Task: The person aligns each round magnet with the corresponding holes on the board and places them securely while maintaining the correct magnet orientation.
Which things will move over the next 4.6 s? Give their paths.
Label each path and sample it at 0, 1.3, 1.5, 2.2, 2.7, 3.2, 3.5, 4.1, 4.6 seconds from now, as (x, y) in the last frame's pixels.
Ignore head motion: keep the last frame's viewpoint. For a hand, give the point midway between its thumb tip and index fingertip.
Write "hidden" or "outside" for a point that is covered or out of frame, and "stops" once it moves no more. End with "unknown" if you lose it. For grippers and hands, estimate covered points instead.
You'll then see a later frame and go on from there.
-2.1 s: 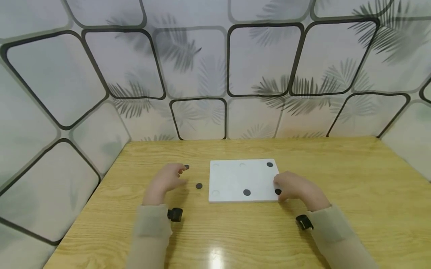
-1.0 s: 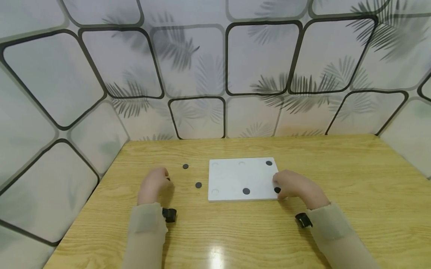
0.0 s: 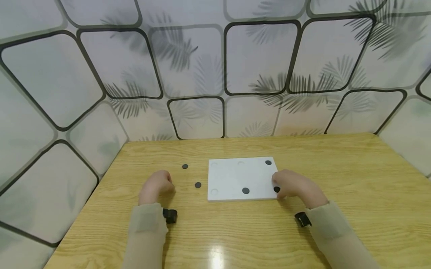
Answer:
left hand: (171, 188) (174, 186) (177, 185) (195, 186) (206, 188) (212, 190) stops

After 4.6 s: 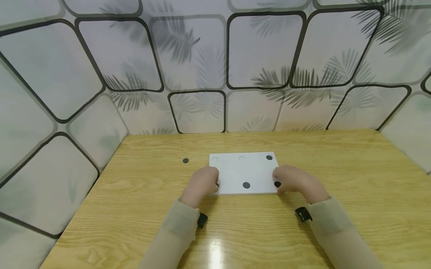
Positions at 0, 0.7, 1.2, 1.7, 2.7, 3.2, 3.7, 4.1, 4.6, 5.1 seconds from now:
left hand: (214, 185) (208, 182) (198, 176) (199, 184) (200, 186) (199, 188) (199, 188) (199, 186) (200, 183) (204, 178)

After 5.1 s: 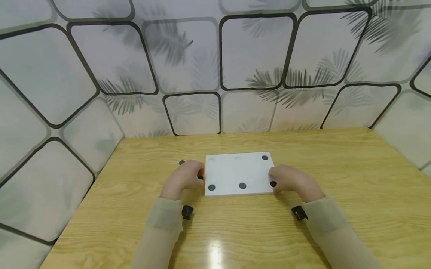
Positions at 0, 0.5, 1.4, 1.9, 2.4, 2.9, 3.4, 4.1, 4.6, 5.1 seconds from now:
round black magnet: (201, 177) (210, 171) (239, 162) (241, 160) (243, 159) hidden hidden hidden hidden hidden
left hand: (200, 180) (210, 173) (239, 164) (240, 162) (240, 161) (240, 160) (241, 160) (240, 158) stops

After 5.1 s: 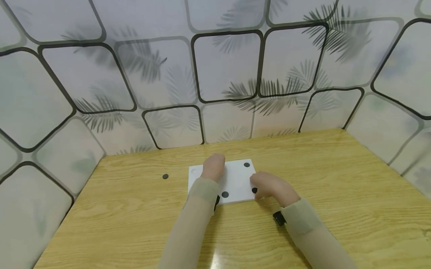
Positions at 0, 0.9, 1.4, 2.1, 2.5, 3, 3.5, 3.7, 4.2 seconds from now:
round black magnet: (165, 176) (165, 176) (165, 176) (165, 176) (168, 176) (174, 174) (179, 171) (184, 170) hidden
left hand: (221, 164) (198, 167) (176, 173) (165, 178) (166, 178) (171, 178) (178, 174) (184, 173) unknown

